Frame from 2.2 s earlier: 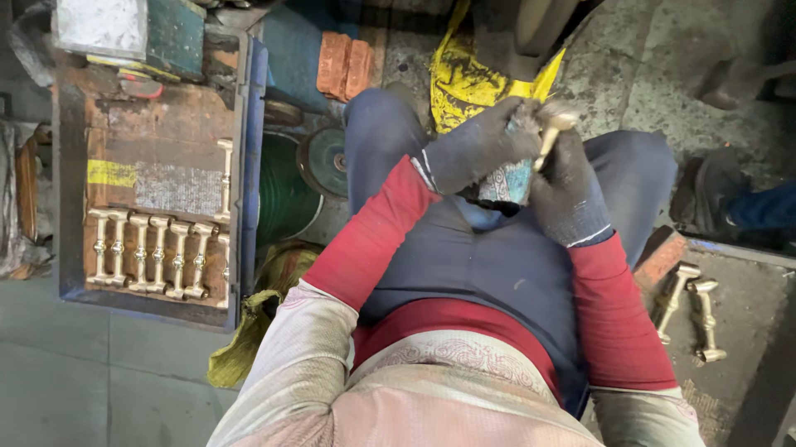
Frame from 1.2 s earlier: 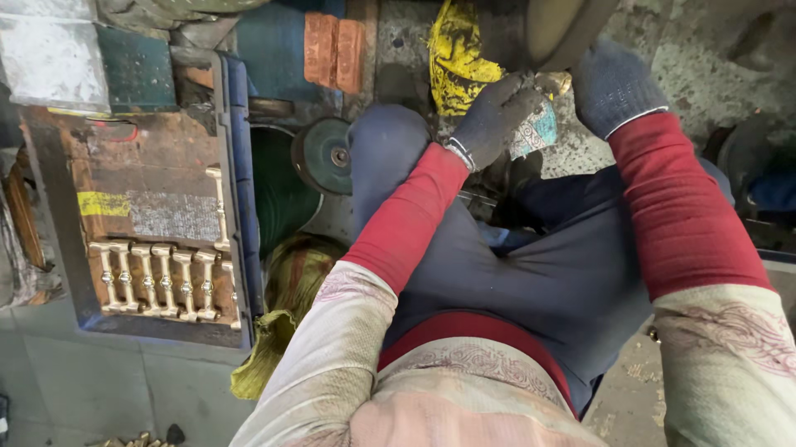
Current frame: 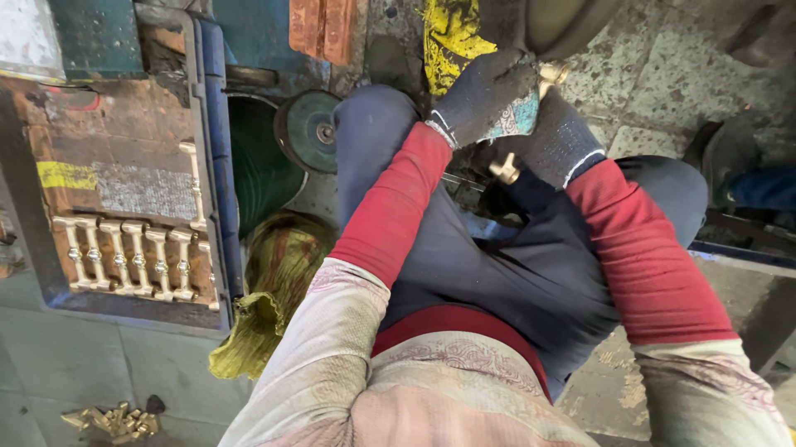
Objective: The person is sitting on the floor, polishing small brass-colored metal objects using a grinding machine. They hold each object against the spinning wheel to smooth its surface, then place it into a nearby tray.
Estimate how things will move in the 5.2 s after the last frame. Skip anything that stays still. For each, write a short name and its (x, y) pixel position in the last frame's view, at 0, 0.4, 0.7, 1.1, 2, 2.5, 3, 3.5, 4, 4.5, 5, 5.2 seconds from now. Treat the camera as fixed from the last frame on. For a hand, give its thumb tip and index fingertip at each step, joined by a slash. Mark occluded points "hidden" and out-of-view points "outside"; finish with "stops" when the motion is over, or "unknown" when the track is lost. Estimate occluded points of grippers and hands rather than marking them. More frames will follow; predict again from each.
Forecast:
brass double-T fitting: (530, 122) (513, 123) (514, 115) (506, 105) (554, 114) (566, 77) (557, 81) (557, 85) (529, 144) (509, 122) (523, 115) (523, 136)
frayed teal and grey rag: (517, 115) (510, 105) (507, 98) (484, 98) (518, 151) (537, 133) (528, 131) (527, 131) (520, 136) (488, 110) (494, 110) (498, 131)
left hand: (532, 75)/(533, 81) (525, 68)/(533, 74) (524, 74)/(534, 64) (511, 76)/(518, 75) (556, 134)/(554, 103) (538, 100)/(557, 86) (539, 99)/(538, 84) (537, 103)/(535, 83) (531, 107)/(533, 100) (506, 74)/(511, 97) (510, 69)/(519, 84) (520, 101)/(535, 102)
right hand: (495, 136)/(501, 97) (489, 131)/(486, 113) (497, 118)/(495, 97) (512, 87)/(508, 84) (542, 157)/(555, 133) (572, 82)/(577, 61) (563, 90)/(570, 70) (526, 142)/(542, 113) (507, 153)/(504, 123) (508, 104)/(499, 105) (512, 105)/(504, 104) (506, 142)/(501, 134)

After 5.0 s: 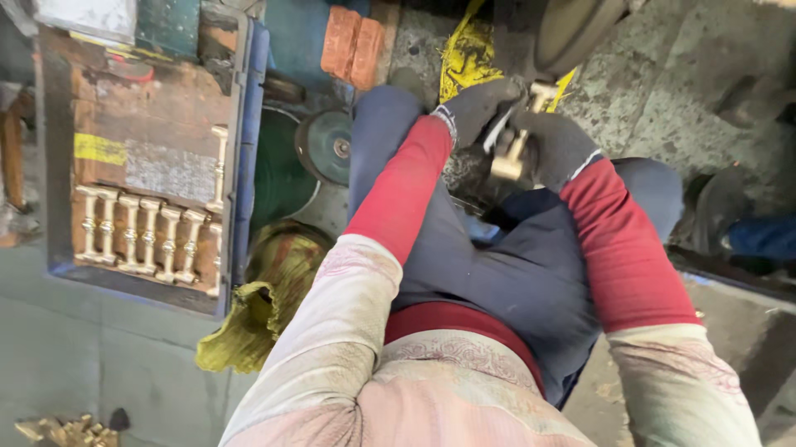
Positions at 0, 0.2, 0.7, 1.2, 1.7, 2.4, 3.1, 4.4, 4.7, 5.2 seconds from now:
brass double-T fitting: (524, 130) (524, 146) (557, 146) (553, 135) (552, 107) (543, 117) (521, 145) (562, 162) (586, 238) (588, 225)
frayed teal and grey rag: (498, 127) (501, 141) (526, 115) (515, 138) (517, 138) (511, 150) (521, 101) (559, 129) (601, 200) (605, 180)
left hand: (515, 91)/(521, 106) (523, 115)/(536, 119) (532, 139)/(546, 109) (540, 120)/(549, 113) (529, 106)/(539, 115) (530, 117)/(531, 124) (525, 112)/(521, 109) (541, 192)/(541, 145) (566, 294)/(593, 183) (579, 268)/(599, 163)
right hand: (515, 117)/(508, 117) (508, 150)/(504, 144) (526, 163)/(536, 149) (529, 161)/(542, 119) (559, 115)/(569, 95) (527, 149)/(535, 124) (501, 160)/(500, 136) (511, 179)/(541, 152) (574, 197)/(593, 187) (595, 178)/(600, 168)

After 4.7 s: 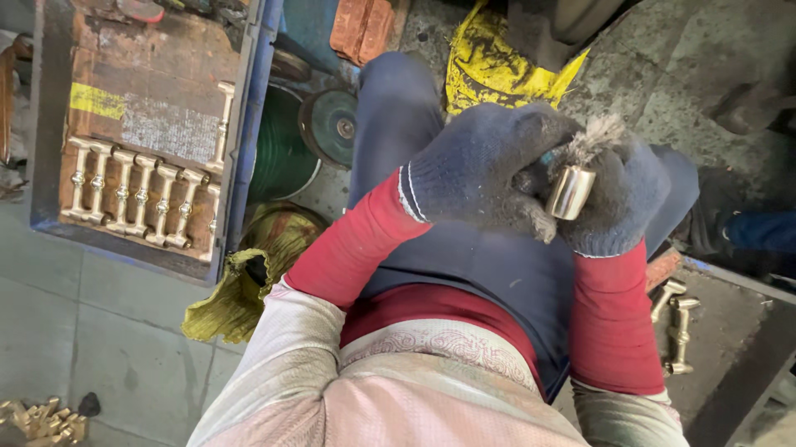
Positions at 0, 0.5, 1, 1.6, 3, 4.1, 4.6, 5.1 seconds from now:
brass double-T fitting: (570, 192) (573, 183) (564, 173) (532, 96) (553, 203) (571, 215) (544, 151) (555, 139)
frayed teal and grey rag: (585, 143) (589, 123) (579, 115) (516, 78) (568, 148) (583, 158) (552, 101) (519, 71)
left hand: (548, 242)/(577, 126) (561, 216)/(583, 106) (554, 188)/(574, 99) (537, 98)/(515, 94) (548, 219)/(570, 131) (552, 233)/(571, 139) (543, 165)/(536, 121) (517, 130)/(532, 68)
right hand: (560, 159)/(579, 146) (583, 144)/(588, 134) (552, 144)/(564, 127) (500, 133)/(506, 122) (547, 175)/(556, 163) (533, 175)/(559, 140) (507, 175)/(552, 134) (596, 168)/(546, 149)

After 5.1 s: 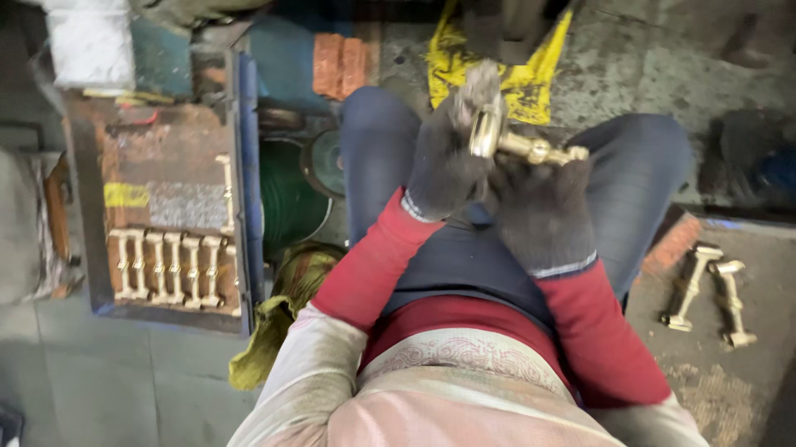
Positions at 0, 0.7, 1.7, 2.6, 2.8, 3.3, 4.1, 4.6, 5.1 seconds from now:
brass double-T fitting: (529, 147) (556, 88) (542, 89) (516, 130) (509, 126) (502, 109) (533, 103) (548, 82) (544, 92)
frayed teal and grey rag: (479, 93) (519, 123) (517, 127) (503, 127) (497, 123) (479, 117) (512, 130) (522, 126) (521, 126)
left hand: (489, 146)/(491, 87) (526, 91)/(549, 87) (526, 93)/(527, 98) (518, 89)/(518, 95) (514, 92)/(517, 93) (497, 70)/(509, 80) (533, 111)/(519, 95) (529, 95)/(538, 90) (525, 94)/(521, 98)
right hand: (575, 166)/(525, 155) (569, 100)/(567, 80) (543, 110)/(550, 93) (496, 149)/(494, 121) (491, 141)/(491, 119) (499, 86)/(497, 88) (515, 137)/(526, 102) (565, 83)/(565, 67) (541, 113)/(542, 98)

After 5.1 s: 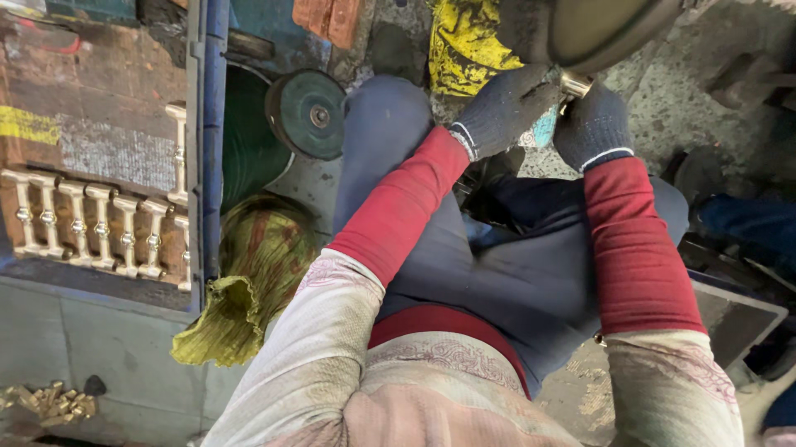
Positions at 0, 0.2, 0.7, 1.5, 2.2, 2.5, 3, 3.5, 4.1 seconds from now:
brass double-T fitting: (573, 87) (571, 93) (537, 135) (524, 123) (569, 92) (555, 85) (552, 78) (564, 119) (588, 259)
frayed teal and grey rag: (541, 127) (538, 129) (528, 125) (507, 104) (520, 123) (519, 127) (530, 118) (527, 174) (592, 237)
left hand: (557, 91)/(549, 92) (556, 93)/(549, 86) (550, 89)/(551, 88) (527, 81)/(533, 88) (535, 94)/(551, 88) (543, 102)/(548, 88) (551, 90)/(538, 91) (557, 160)/(569, 118) (579, 313)/(594, 233)
right hand: (558, 105)/(564, 88) (532, 121)/(540, 101) (514, 143)/(514, 112) (537, 96)/(526, 99) (546, 121)/(554, 89) (560, 100)/(570, 81) (550, 106)/(558, 69) (560, 145)/(576, 127) (606, 220)/(620, 218)

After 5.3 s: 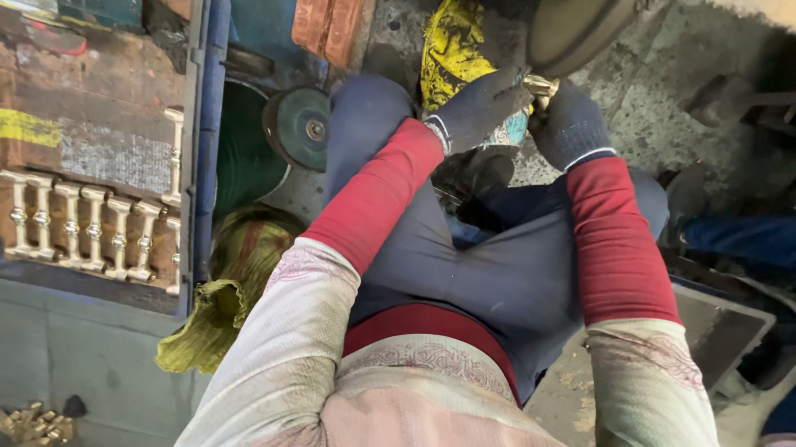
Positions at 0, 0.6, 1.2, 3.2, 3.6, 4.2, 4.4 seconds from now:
brass double-T fitting: (540, 92) (514, 140) (509, 134) hidden hidden hidden hidden
brass double-T fitting: (174, 256) (174, 256) (174, 256) (188, 186) (189, 171) (346, 101) (482, 80)
frayed teal and grey rag: (510, 128) (504, 138) (506, 120) (182, 160) (200, 153) (329, 74) (473, 63)
orange polishing compound bar: hidden hidden hidden hidden hidden (665, 191) (583, 108)
left hand: (528, 100)/(535, 93) (527, 104)/(518, 94) (511, 111)/(519, 101) (195, 163)/(180, 160) (195, 169)/(188, 164) (356, 118)/(328, 86) (496, 80)/(474, 65)
right hand: (535, 119)/(541, 102) (480, 156)/(493, 116) (488, 128)/(483, 118) unknown

